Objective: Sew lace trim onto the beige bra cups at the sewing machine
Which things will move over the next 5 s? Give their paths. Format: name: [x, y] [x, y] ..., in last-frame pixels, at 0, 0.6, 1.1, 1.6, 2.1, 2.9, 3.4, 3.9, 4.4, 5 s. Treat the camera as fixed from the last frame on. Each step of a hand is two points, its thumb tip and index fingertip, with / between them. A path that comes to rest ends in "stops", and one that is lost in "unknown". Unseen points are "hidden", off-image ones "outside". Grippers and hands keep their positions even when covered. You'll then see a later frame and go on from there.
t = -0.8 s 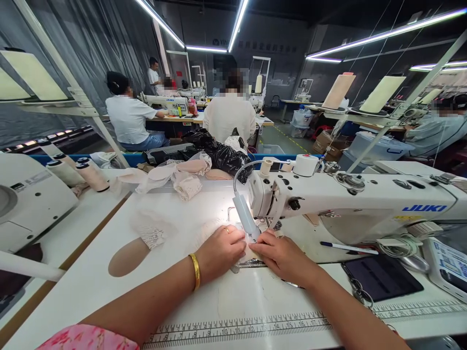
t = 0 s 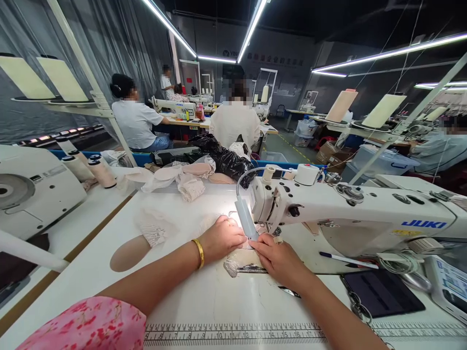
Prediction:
beige bra cup with lace trim: [244, 252] [245, 254] [242, 242] [220, 276] [223, 309] outside [237, 338] [244, 330] [243, 328] [248, 281]
left hand: [243, 241]/[242, 244] [241, 242]/[244, 245] [233, 234]/[237, 238] outside/[247, 345] outside/[235, 342] [214, 330]/[222, 307] [226, 315]/[230, 299] [237, 298]/[245, 290] outside [219, 279]/[233, 285]
right hand: [264, 249]/[250, 246] [263, 252]/[250, 250] [268, 264]/[258, 256] [240, 290]/[242, 256] [247, 332]/[248, 345] outside/[260, 285] [252, 345]/[262, 281] [253, 342]/[266, 276] [263, 288]/[256, 284] [262, 254]/[248, 261]

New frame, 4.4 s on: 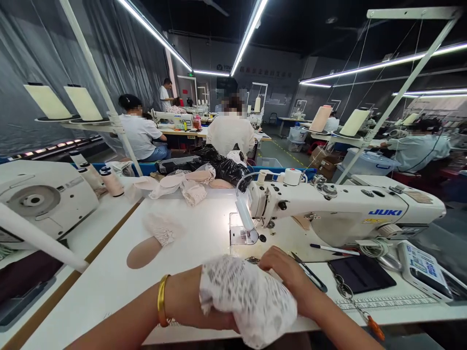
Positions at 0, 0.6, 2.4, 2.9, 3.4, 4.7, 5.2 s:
beige bra cup with lace trim: [247, 297] [250, 270] [249, 261] [249, 253] [249, 251] [248, 249] [248, 247]
left hand: [245, 319]/[258, 311] [224, 270]/[237, 274] [225, 254]/[232, 255] [226, 249]/[235, 248] [230, 248]/[238, 249] [232, 251]/[240, 253] [231, 248]/[237, 253]
right hand: [262, 271]/[256, 268] [261, 247]/[248, 253] [264, 248]/[256, 255] [267, 239]/[260, 238] [268, 236]/[263, 235] [273, 243]/[263, 246] [260, 241]/[252, 243]

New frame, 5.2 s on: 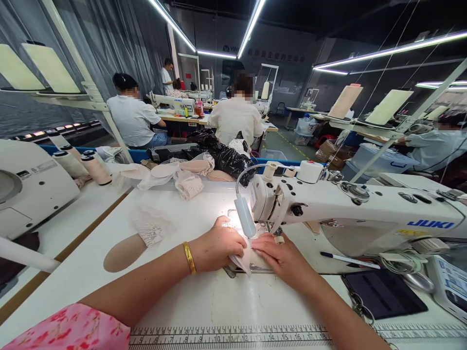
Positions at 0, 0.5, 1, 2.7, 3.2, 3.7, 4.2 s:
beige bra cup with lace trim: [247, 253] [245, 249] [244, 244] [243, 250] [244, 242] [234, 217] [233, 220]
sheer mesh piece with lace trim: [150, 227] [150, 227] [150, 227] [150, 227] [150, 227] [150, 227] [142, 234]
left hand: [227, 252]/[234, 259] [230, 246]/[230, 252] [227, 243]/[229, 251] [236, 254]/[231, 257] [241, 258]/[236, 262] [241, 243]/[238, 245] [146, 265]/[155, 244]
right hand: [262, 248]/[252, 249] [261, 249]/[254, 244] [260, 249]/[254, 240] [264, 256]/[255, 257] [263, 256]/[253, 259] [263, 247]/[253, 242] [262, 256]/[255, 249]

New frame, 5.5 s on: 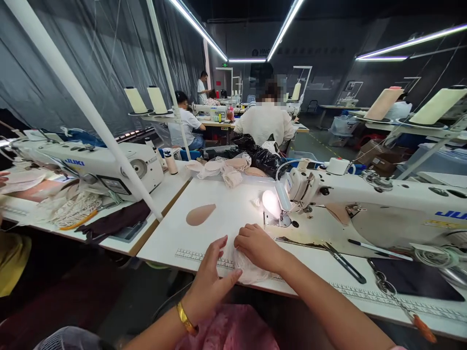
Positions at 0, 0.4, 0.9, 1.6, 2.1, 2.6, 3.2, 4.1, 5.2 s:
sheer mesh piece with lace trim: [248, 264] [257, 254] [249, 253] [250, 245] [265, 246] [257, 211] [261, 215] [261, 208] [273, 225]
beige teardrop bra cup: [200, 214] [200, 214] [200, 214] [255, 226] [259, 237] [259, 205] [273, 229] [276, 230] [278, 230]
left hand: [238, 268]/[228, 238] [248, 243]/[241, 247] [229, 226]/[227, 218] [263, 235]/[255, 227] [263, 238]/[273, 211] [246, 204]/[248, 208] [268, 226]/[262, 229] [274, 227]/[274, 229] [277, 221]/[277, 221]
right hand: [239, 244]/[234, 246] [264, 234]/[267, 246] [270, 228]/[270, 237] [274, 218]/[269, 227] [263, 239]/[270, 237] [278, 215]/[269, 215] [287, 227]/[275, 229] [288, 231]/[278, 229] [290, 226]/[282, 224]

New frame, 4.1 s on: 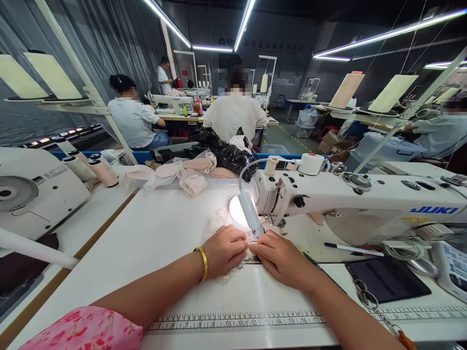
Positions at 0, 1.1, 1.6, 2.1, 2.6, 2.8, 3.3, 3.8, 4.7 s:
sheer mesh piece with lace trim: [228, 227] [245, 245] [241, 241] [213, 288] [218, 288] [222, 289] [225, 286] [230, 278] [250, 281]
beige teardrop bra cup: [248, 252] [251, 250] [245, 239] [228, 313] [237, 314] [241, 316] [247, 318] [249, 315] [250, 251]
left hand: [244, 251]/[245, 253] [249, 239]/[249, 237] [235, 237]/[243, 235] [222, 273]/[223, 268] [225, 279]/[231, 266] [230, 285]/[236, 266] [236, 283]/[243, 270] [245, 276]/[250, 272] [239, 279]/[235, 280]
right hand: [262, 252]/[250, 252] [264, 243]/[255, 241] [257, 245]/[250, 239] [244, 315]/[246, 274] [258, 316]/[263, 278] [265, 306]/[270, 265] [261, 309]/[272, 264] [259, 308]/[272, 263] [266, 245]/[254, 253]

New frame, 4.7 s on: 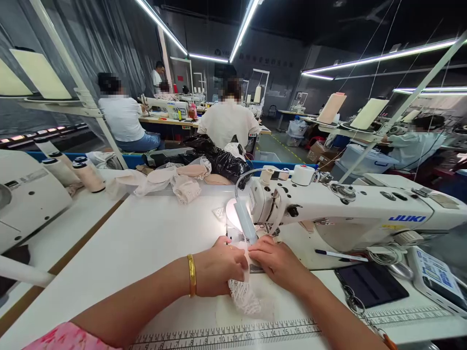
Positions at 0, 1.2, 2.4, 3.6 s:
sheer mesh piece with lace trim: [245, 292] [252, 279] [248, 265] [244, 242]
beige teardrop bra cup: [245, 261] [247, 254] [244, 245] [240, 237]
left hand: [234, 290]/[230, 291] [232, 274]/[233, 276] [230, 249]/[233, 258] [239, 277]/[248, 265]
right hand: [260, 254]/[249, 262] [262, 250]/[250, 252] [263, 255]/[253, 260] [258, 261]/[245, 253]

